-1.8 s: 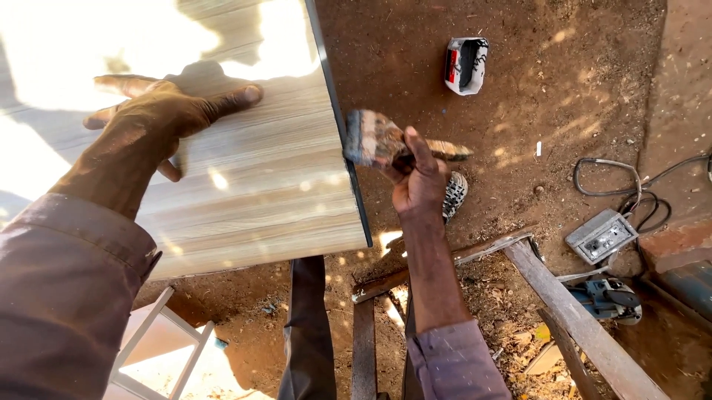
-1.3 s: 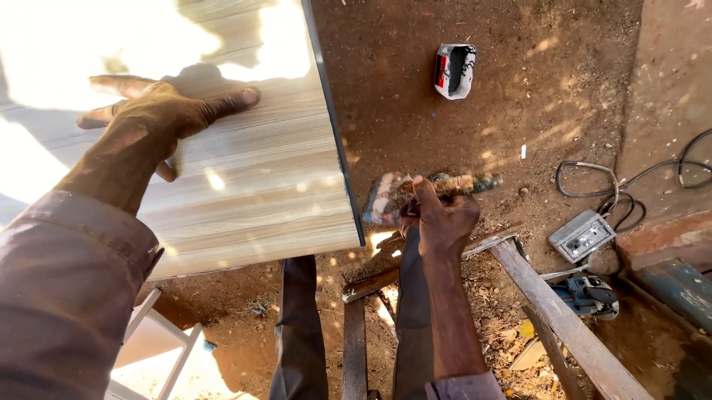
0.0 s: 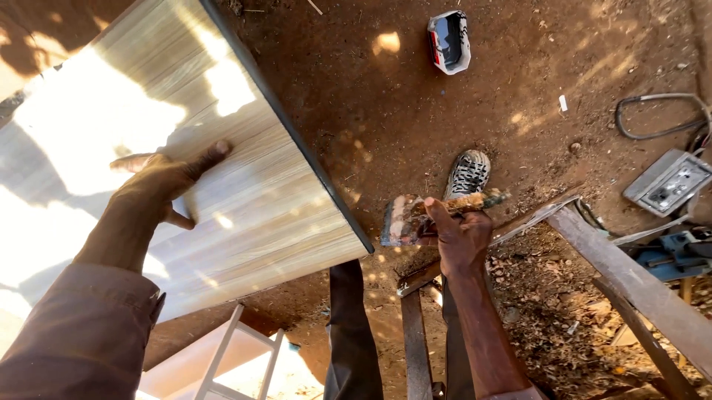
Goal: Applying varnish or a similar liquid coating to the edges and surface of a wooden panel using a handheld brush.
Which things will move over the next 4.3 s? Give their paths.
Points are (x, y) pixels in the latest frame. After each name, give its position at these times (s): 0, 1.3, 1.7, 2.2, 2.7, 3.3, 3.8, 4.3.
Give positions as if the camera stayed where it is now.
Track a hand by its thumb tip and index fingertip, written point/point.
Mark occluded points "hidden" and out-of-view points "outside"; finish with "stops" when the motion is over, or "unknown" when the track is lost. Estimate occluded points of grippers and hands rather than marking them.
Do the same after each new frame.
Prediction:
wide worn paintbrush: (429, 216) (382, 163) (386, 105) (303, 10) (335, 88) (319, 55) (430, 170) (493, 170)
light wood-grain panel: (139, 183) (139, 183) (139, 183) (139, 183) (139, 183) (139, 183) (139, 183) (98, 244)
left hand: (229, 139)/(130, 160) (235, 145)/(138, 165) (192, 123)/(111, 173) (127, 124)/(99, 166) (130, 122)/(99, 164) (129, 123)/(96, 165) (126, 117)/(98, 169) (165, 192)/(138, 202)
right hand: (432, 204)/(440, 232) (381, 143)/(394, 157) (392, 86)/(392, 108) outside (328, 62)/(338, 81) (325, 35)/(327, 49) (445, 162)/(439, 162) (534, 136)/(505, 154)

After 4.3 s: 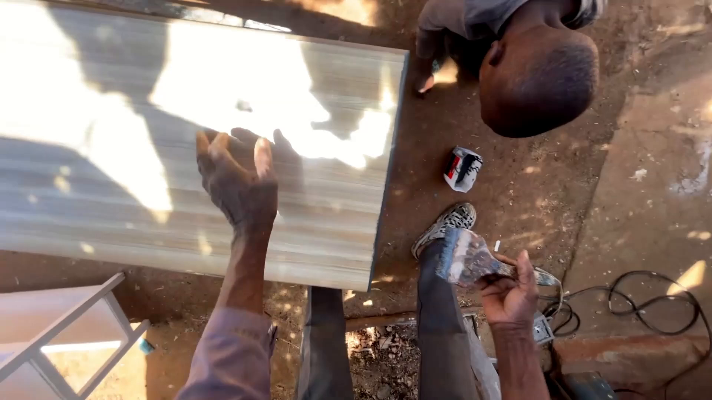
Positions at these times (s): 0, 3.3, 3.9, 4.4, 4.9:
wide worn paintbrush: (487, 263) (444, 240) (454, 247) (443, 257) (443, 264)
light wood-grain panel: (178, 150) (198, 145) (213, 134) stops
left hand: (263, 144)/(228, 135) (255, 285)/(270, 280) (302, 256)/(330, 251) (327, 239)/(278, 207) (342, 190)/(313, 160)
right hand: (524, 256)/(499, 257) (419, 227)/(438, 208) (433, 228)/(438, 218) (462, 229)/(443, 228) (460, 231)/(443, 233)

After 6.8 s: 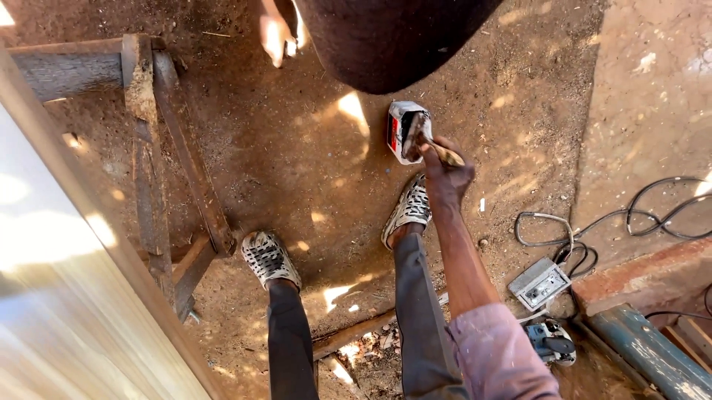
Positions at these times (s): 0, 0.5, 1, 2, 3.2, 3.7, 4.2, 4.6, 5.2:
wide worn paintbrush: (428, 142) (444, 153) (462, 180) (169, 175) (88, 114) (96, 240) (140, 314) (154, 71) outside
right hand: (422, 145)/(434, 136) (467, 157)/(466, 161) (485, 169)/(475, 170) (196, 162)/(194, 178) (86, 97)/(112, 91) (80, 241)/(107, 228) (147, 305)/(156, 302) (189, 55)/(176, 69) outside

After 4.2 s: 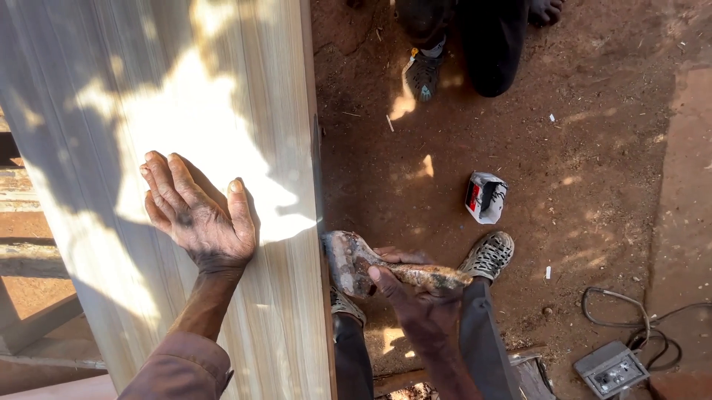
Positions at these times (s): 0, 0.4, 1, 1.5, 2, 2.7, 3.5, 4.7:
wide worn paintbrush: (373, 269) (383, 138) (354, 88) (387, 77) (384, 144) (382, 29) (362, 43) (361, 193)
right hand: (377, 265)/(382, 264) (405, 131)/(394, 138) (370, 67)/(364, 94) (408, 80)/(405, 81) (395, 150)/(401, 139) (398, 18)/(405, 21) (359, 31)/(371, 35) (356, 189)/(369, 186)

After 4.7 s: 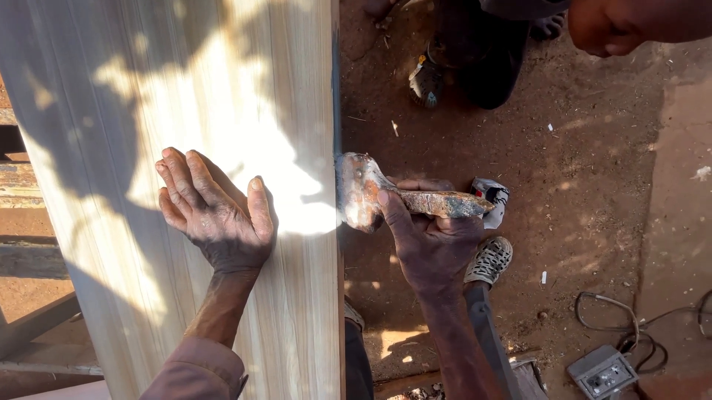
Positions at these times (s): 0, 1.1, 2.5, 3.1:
wide worn paintbrush: (389, 197) (374, 148) (391, 303) (360, 246)
right hand: (385, 193)/(397, 190) (398, 144)/(392, 153) (415, 308)/(419, 301) (381, 240)/(372, 231)

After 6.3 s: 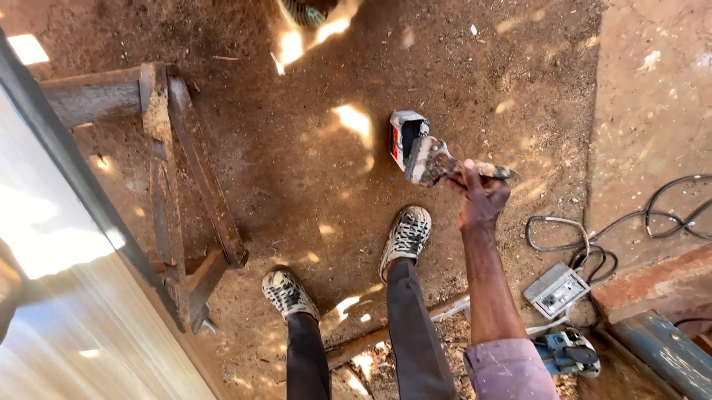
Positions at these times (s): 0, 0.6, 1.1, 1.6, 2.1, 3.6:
wide worn paintbrush: (447, 166) (434, 214) (259, 246) (237, 285) (262, 347) (161, 282)
right hand: (471, 167)/(471, 172) (466, 201)/(452, 196) (287, 248)/(279, 236) (251, 277)/(254, 271) (274, 343)/(276, 347) (167, 278)/(178, 272)

